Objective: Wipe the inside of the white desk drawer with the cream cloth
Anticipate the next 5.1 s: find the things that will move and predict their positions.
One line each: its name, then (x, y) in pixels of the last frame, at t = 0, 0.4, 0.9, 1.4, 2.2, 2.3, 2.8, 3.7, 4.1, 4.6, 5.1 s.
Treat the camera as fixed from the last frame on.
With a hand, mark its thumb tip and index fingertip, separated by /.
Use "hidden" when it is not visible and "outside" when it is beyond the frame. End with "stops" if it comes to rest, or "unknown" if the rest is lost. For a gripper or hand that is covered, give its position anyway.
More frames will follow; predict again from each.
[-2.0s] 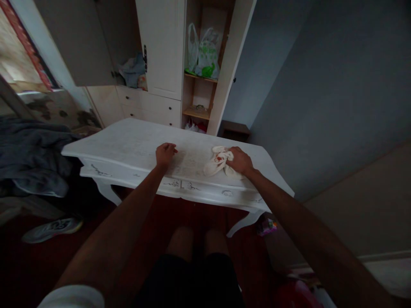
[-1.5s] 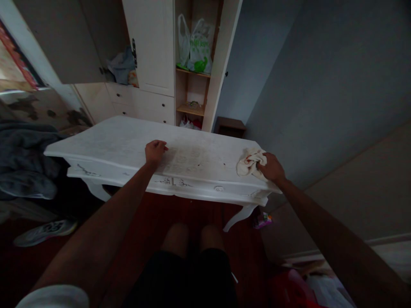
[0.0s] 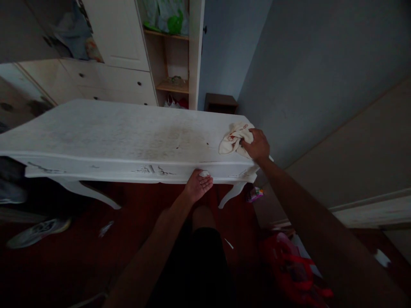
cream cloth: (236, 139) (236, 140) (236, 139) (237, 141) (219, 198) (222, 198) (178, 196) (164, 223) (162, 236) (176, 233) (212, 230)
white desk drawer: (205, 173) (204, 184) (206, 202) (205, 217) (204, 216) (203, 216) (203, 216) (206, 214) stops
left hand: (202, 172)/(208, 175) (204, 195)/(213, 199) (206, 236)/(214, 241) (204, 259)/(212, 264) (203, 262)/(212, 262) (203, 261)/(212, 262) (201, 263)/(212, 266) (201, 263)/(212, 266) (201, 265)/(211, 267) stops
right hand: (242, 141)/(247, 132) (242, 141)/(247, 131) (242, 141)/(248, 132) (243, 141)/(248, 132) (229, 203)/(222, 191) (228, 198)/(225, 182) (180, 187)/(188, 173) (168, 236)/(165, 227) (168, 238)/(160, 242) (183, 238)/(175, 243) (226, 234)/(215, 238)

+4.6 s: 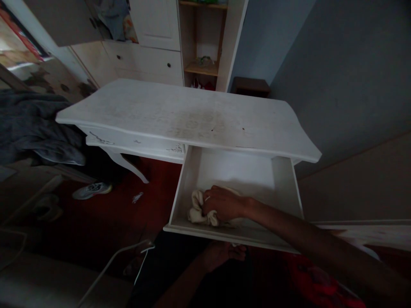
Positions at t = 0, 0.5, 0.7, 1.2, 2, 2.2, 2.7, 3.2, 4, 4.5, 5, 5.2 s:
cream cloth: (204, 210) (239, 214) (242, 209) (249, 194) (240, 176) (219, 174) (199, 179) (196, 210) (244, 216) (248, 207) (250, 188) (249, 177)
right hand: (211, 215)/(204, 217) (254, 220)/(242, 221) (267, 217)/(245, 207) (266, 193)/(250, 181) (243, 171)/(234, 162) (223, 168)/(217, 155) (199, 168)/(196, 166) (193, 211)/(194, 212) (249, 221)/(240, 217) (271, 207)/(248, 197) (264, 182)/(250, 172) (258, 170)/(249, 160)

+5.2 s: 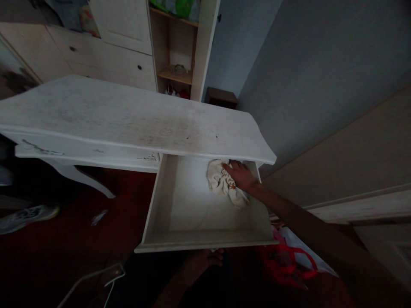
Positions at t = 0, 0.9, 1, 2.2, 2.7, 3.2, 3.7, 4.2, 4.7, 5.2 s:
cream cloth: (224, 181) (177, 182) (178, 186) (174, 230) (223, 228) (238, 216) (231, 190) (222, 182) (180, 181) (171, 211)
right hand: (231, 174)/(223, 166) (180, 173)/(172, 166) (179, 176)/(171, 169) (183, 240)/(168, 244) (251, 235)/(223, 230) (258, 217)/(244, 217) (235, 182)/(235, 184) (229, 169)/(220, 162) (190, 169)/(186, 162) (168, 200)/(167, 192)

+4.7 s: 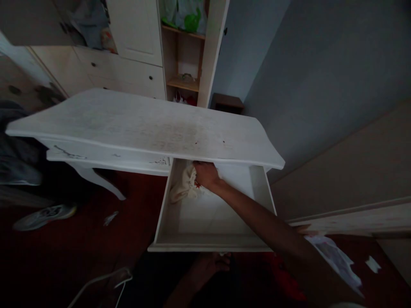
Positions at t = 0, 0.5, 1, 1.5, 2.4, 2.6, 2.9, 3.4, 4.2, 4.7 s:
cream cloth: (188, 184) (181, 213) (183, 226) (221, 226) (222, 179) (203, 179) (187, 184) (231, 159) (230, 141) (236, 141)
right hand: (198, 173)/(194, 166) (177, 202)/(176, 195) (191, 228)/(184, 224) (236, 231)/(230, 229) (231, 179)/(232, 166) (215, 179)/(214, 164) (194, 184)/(189, 172) (240, 142)/(236, 131) (237, 144)/(239, 123) (259, 143)/(255, 143)

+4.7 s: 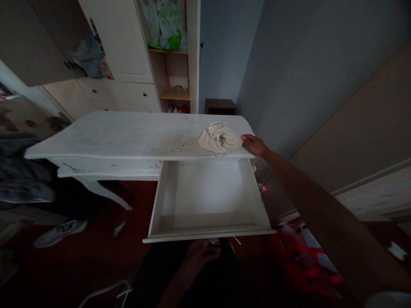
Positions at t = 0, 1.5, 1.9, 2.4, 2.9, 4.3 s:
white desk drawer: (207, 200) (211, 194) (207, 183) (207, 171) (208, 167) (207, 167)
left hand: (206, 242)/(214, 242) (212, 224)/(223, 228) (208, 199)/(218, 204) (207, 174)/(211, 178) (208, 169)/(209, 169) (162, 135)/(166, 140)

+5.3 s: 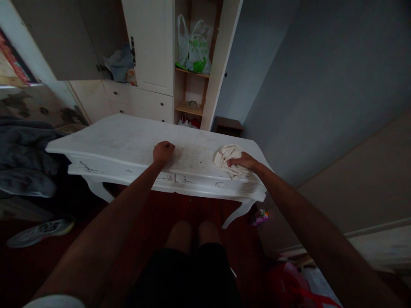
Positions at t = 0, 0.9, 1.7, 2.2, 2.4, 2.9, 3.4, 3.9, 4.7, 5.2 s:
cream cloth: (229, 161) (180, 188) (195, 193) (221, 198) (237, 199) (239, 194) (185, 189) (194, 193) (269, 199) (255, 146)
right hand: (228, 163)/(232, 158) (188, 189)/(181, 181) (206, 202)/(197, 189) (235, 206)/(224, 193) (250, 207)/(239, 193) (247, 198)/(248, 185) (194, 190)/(194, 180) (203, 197)/(202, 187) (277, 201)/(282, 194) (258, 147)/(267, 139)

